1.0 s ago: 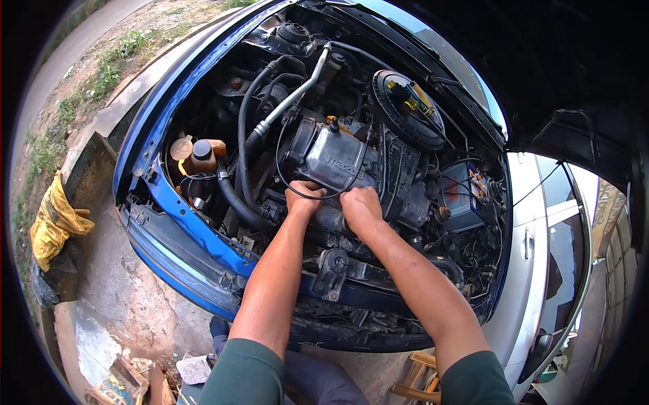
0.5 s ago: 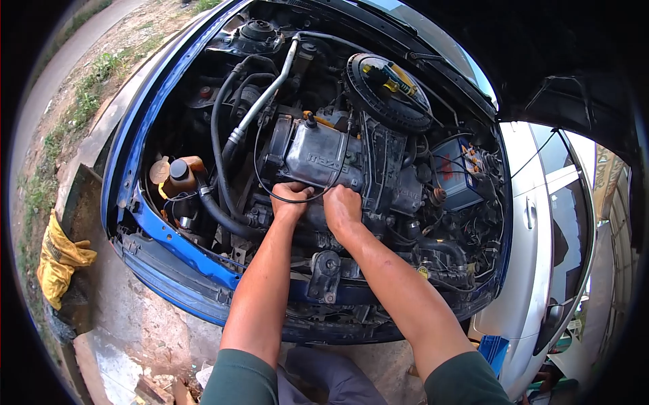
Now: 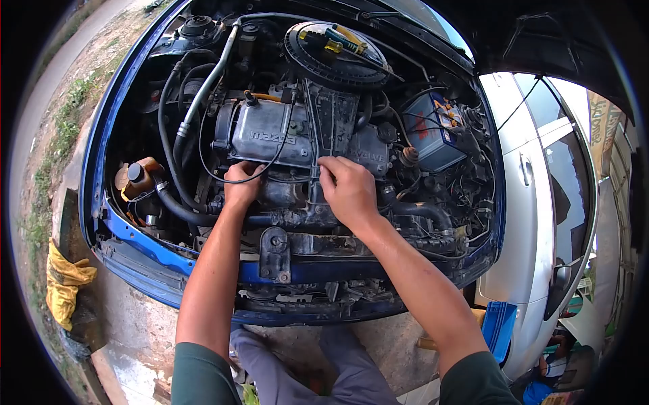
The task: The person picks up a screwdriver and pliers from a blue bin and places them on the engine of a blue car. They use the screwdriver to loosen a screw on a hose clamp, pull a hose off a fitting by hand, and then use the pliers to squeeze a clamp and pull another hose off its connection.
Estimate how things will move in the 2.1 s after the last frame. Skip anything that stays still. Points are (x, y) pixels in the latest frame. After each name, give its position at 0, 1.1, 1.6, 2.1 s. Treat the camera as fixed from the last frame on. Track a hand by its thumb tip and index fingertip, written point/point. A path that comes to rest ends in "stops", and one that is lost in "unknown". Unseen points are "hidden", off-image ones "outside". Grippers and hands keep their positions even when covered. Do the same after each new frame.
thin black rubber hose: (289, 180) (355, 195) (364, 200) (352, 192)
left hand: (264, 168)/(257, 171) (364, 215)/(353, 214) (359, 191)/(359, 196) (351, 191)/(348, 198)
right hand: (325, 169)/(323, 163) (366, 213)/(366, 207) (377, 201)/(368, 200) (355, 191)/(369, 184)

